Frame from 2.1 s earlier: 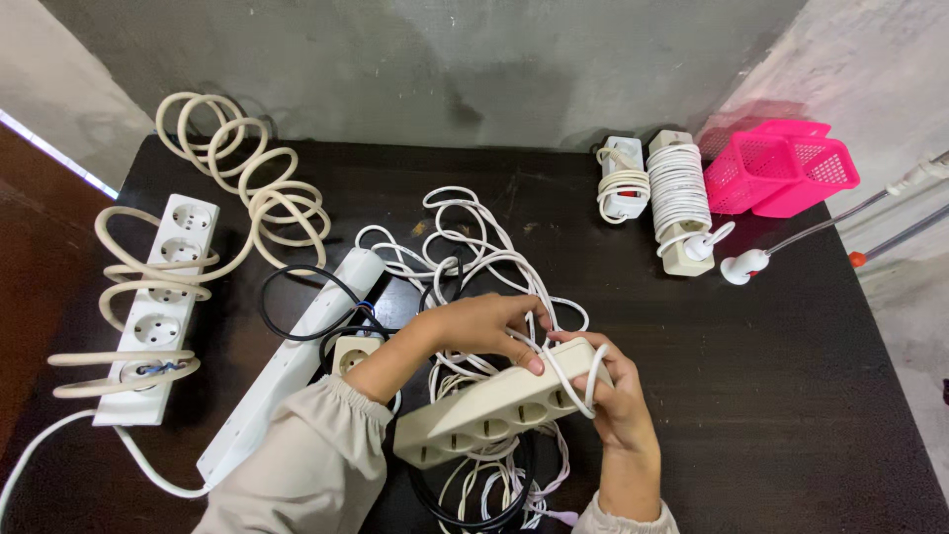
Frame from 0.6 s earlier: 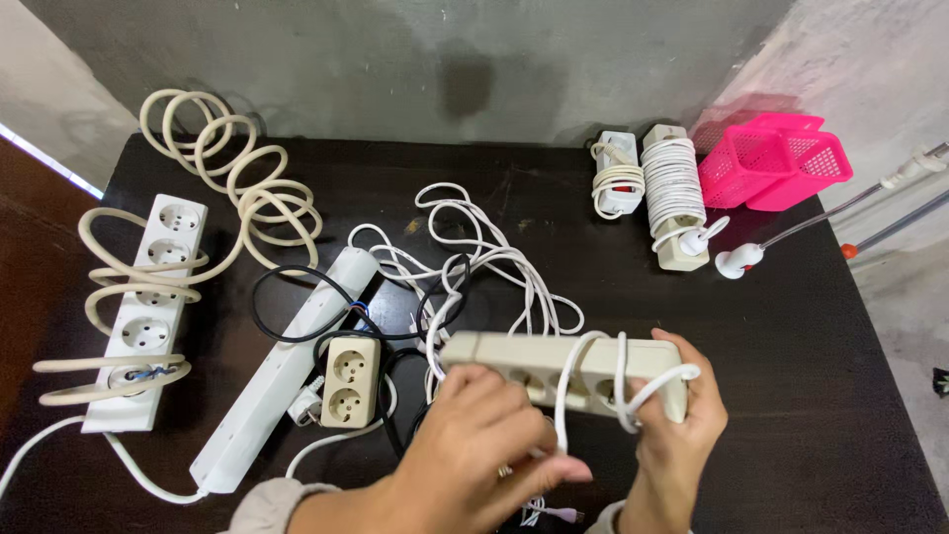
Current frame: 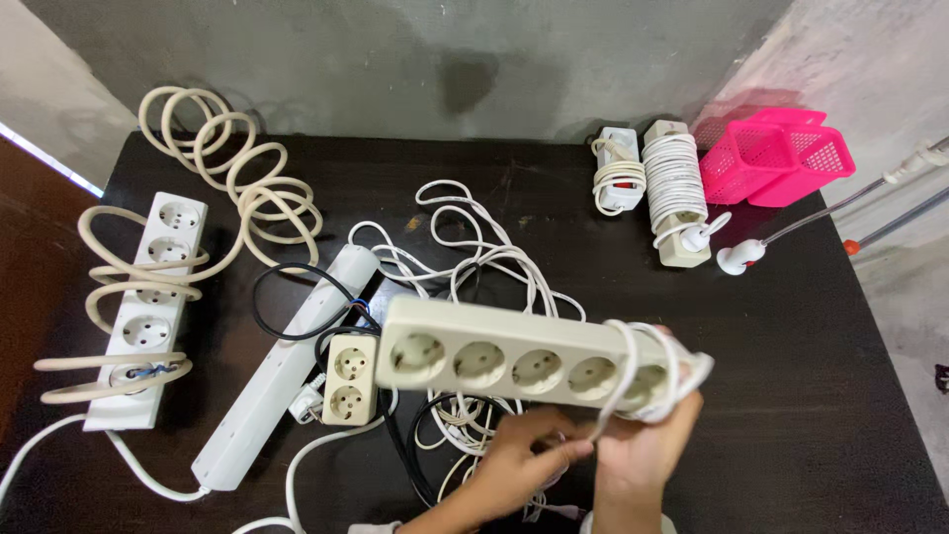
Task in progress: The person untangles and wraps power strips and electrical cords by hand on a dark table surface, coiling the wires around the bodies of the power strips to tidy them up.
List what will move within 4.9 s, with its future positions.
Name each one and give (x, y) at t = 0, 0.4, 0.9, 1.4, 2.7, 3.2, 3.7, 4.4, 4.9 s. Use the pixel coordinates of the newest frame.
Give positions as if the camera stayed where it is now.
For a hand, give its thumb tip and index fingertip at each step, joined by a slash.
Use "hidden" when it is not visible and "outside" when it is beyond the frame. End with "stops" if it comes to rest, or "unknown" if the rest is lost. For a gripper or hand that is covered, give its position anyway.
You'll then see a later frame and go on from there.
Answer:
cream five-socket power strip with white cord: (537, 360) (483, 345) (449, 344) (477, 283) (465, 301) (456, 301) (443, 314) stops
left hand: (588, 449)/(577, 438) (541, 406)/(510, 326) (499, 385)/(463, 352) (496, 393)/(477, 349) (504, 402)/(502, 388) (502, 399)/(500, 382) (504, 399)/(509, 382) (511, 397)/(524, 381) (508, 390)/(520, 374)
right hand: (692, 368)/(657, 342) (621, 352)/(589, 333) (589, 358)/(561, 337) (560, 372)/(563, 338) (553, 394)/(550, 340) (554, 385)/(556, 349) (571, 363)/(544, 331) (585, 367)/(557, 333) (573, 362)/(546, 333)

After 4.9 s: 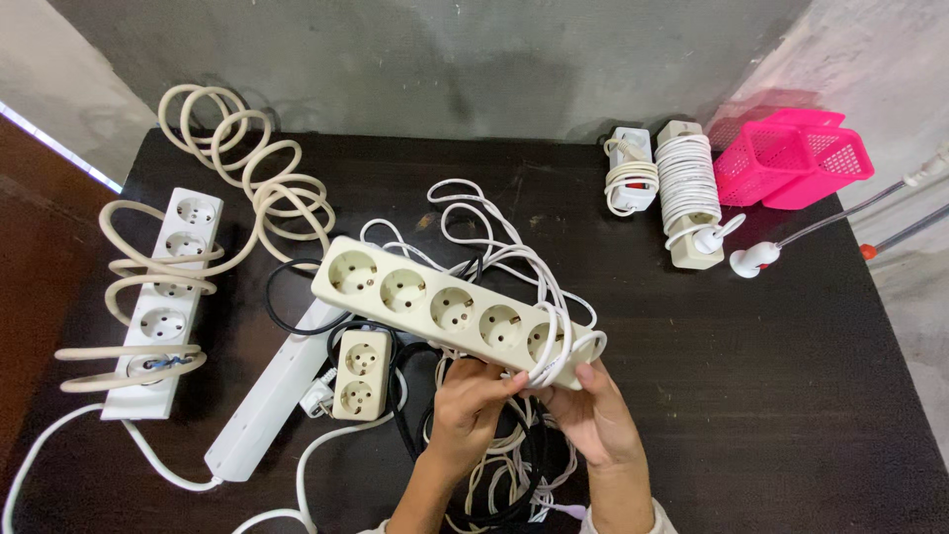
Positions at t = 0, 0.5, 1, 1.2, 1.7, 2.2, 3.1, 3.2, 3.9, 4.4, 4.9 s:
cream five-socket power strip with white cord: (452, 313) (450, 310) (459, 299) (468, 290) (467, 400) (513, 488) (554, 374) (556, 367) (562, 304) (511, 298) (451, 314)
left hand: (515, 389)/(527, 373) (535, 397)/(508, 378) (523, 386)/(509, 372) (499, 379)/(493, 369) (463, 395)/(471, 356) (485, 411)/(473, 390) (549, 413)/(554, 381) (558, 422)/(567, 367) (543, 390)/(541, 376) (524, 384)/(526, 368) (542, 401)/(415, 355)
right hand: (581, 361)/(554, 332) (569, 352)/(539, 336) (574, 348)/(540, 335) (577, 349)/(537, 335) (588, 357)/(546, 345) (619, 416)/(562, 379) (603, 416)/(630, 359) (606, 408)/(638, 353) (599, 389)/(669, 369) (619, 356)/(613, 329) (570, 352)/(530, 344)

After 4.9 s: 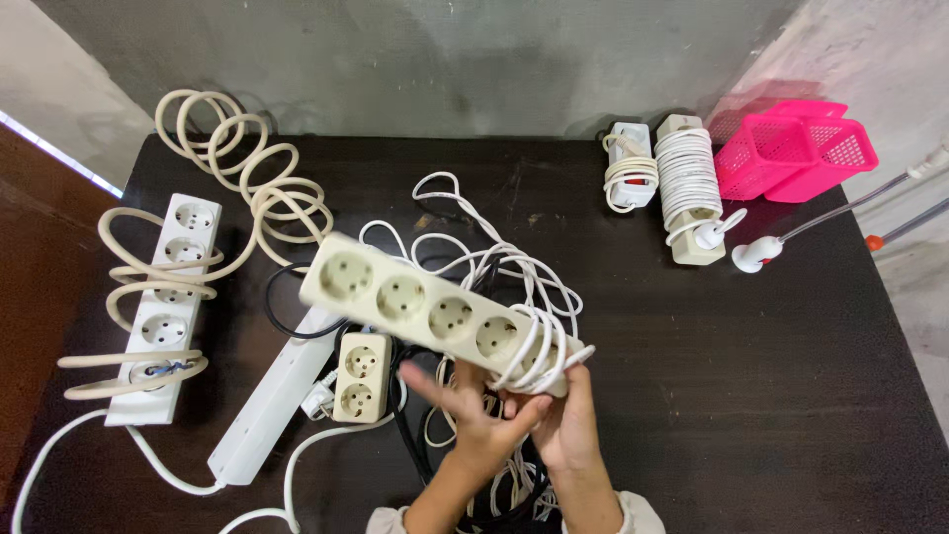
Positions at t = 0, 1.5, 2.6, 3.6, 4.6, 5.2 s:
cream five-socket power strip with white cord: (448, 316) (453, 321) (462, 317) (490, 293) (467, 371) (437, 380)
left hand: (540, 403)/(412, 358) (536, 411)/(520, 369) (527, 397)/(521, 361) (535, 393)/(505, 365) (492, 426)/(468, 341) (392, 432)/(243, 385)
right hand: (569, 353)/(528, 345) (563, 387)/(557, 340) (580, 354)/(562, 333) (567, 380)/(581, 340) (601, 410)/(566, 359) (578, 380)/(519, 356)

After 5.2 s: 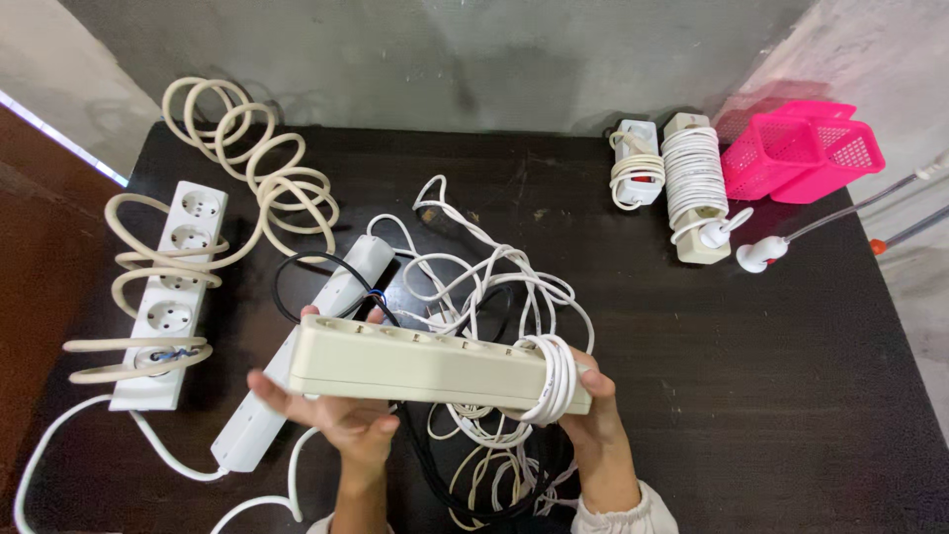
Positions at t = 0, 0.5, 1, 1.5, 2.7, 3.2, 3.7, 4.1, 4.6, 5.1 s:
cream five-socket power strip with white cord: (445, 371) (436, 376) (415, 376) (412, 345) (468, 335) (478, 284) (478, 284) (478, 287) (452, 307) (448, 311)
left hand: (400, 420)/(252, 370) (522, 422)/(473, 317) (514, 438)/(464, 325) (501, 394)/(454, 317) (512, 403)/(452, 320) (543, 413)/(489, 359) (530, 405)/(509, 369) (528, 399)/(392, 319) (520, 401)/(421, 307) (527, 392)/(411, 316)
right hand: (586, 374)/(526, 349) (576, 364)/(521, 348) (563, 357)/(516, 347) (528, 425)/(539, 344) (606, 391)/(546, 349) (591, 358)/(522, 348) (592, 365)/(521, 359) (589, 358)/(522, 364) (586, 353)/(539, 345) (568, 376)/(556, 339)

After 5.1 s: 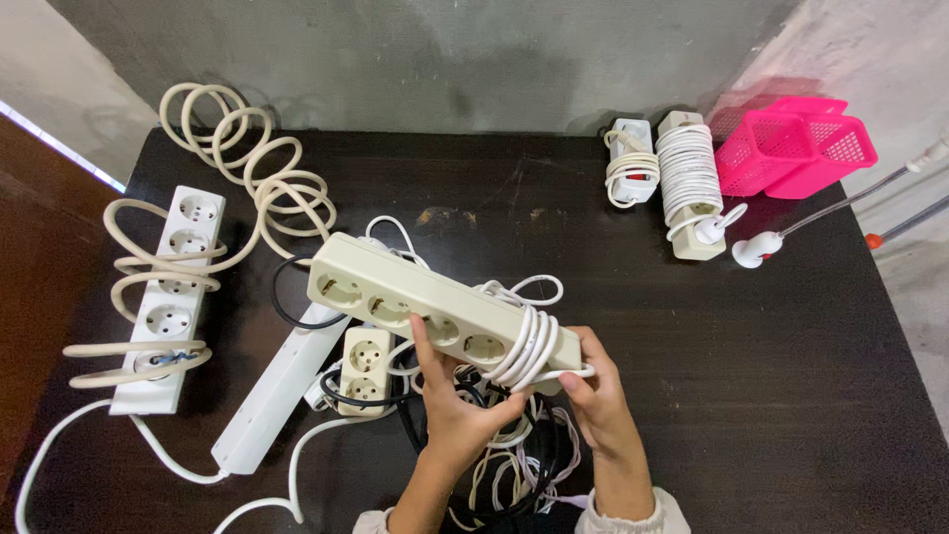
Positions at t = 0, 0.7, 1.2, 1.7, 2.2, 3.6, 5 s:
cream five-socket power strip with white cord: (445, 311) (454, 313) (459, 318) (491, 298) (553, 266) (740, 270) (664, 267)
left hand: (525, 390)/(409, 317) (521, 395)/(438, 310) (527, 407)/(460, 316) (550, 403)/(509, 315) (530, 391)/(518, 327) (428, 359)/(443, 385) (531, 337)/(518, 300)
right hand: (565, 374)/(553, 338) (539, 397)/(595, 309) (527, 399)/(564, 324) (524, 397)/(572, 307) (537, 369)/(581, 309) (675, 351)/(689, 313) (612, 377)/(627, 321)

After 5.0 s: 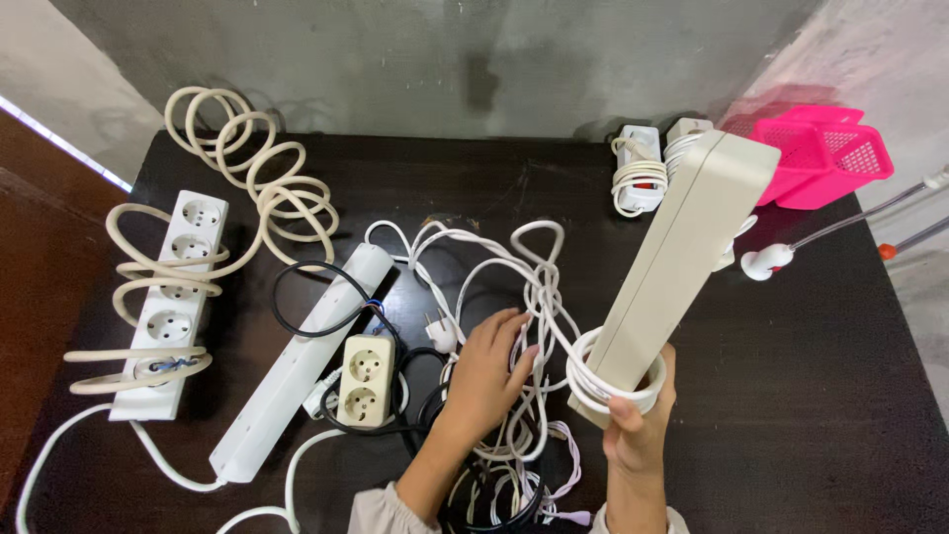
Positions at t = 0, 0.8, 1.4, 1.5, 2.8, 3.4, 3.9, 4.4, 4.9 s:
cream five-socket power strip with white cord: (670, 282) (750, 311) (792, 333) (781, 323) (660, 288) (646, 280) (603, 284) (581, 290) (709, 282)
left hand: (533, 350)/(521, 312) (533, 303)/(479, 258) (467, 289)/(487, 269) (469, 301)/(488, 270) (465, 297)/(471, 275) (469, 315)/(472, 294) (458, 312)/(461, 302) (466, 285)/(456, 272) (452, 330)/(442, 293)
right hand: (616, 394)/(632, 335) (660, 441)/(632, 351) (698, 448)/(660, 356) (702, 435)/(661, 350) (671, 366)/(595, 336) (667, 353)/(589, 331) (638, 357)/(562, 342) (623, 365)/(544, 351) (712, 362)/(645, 323)

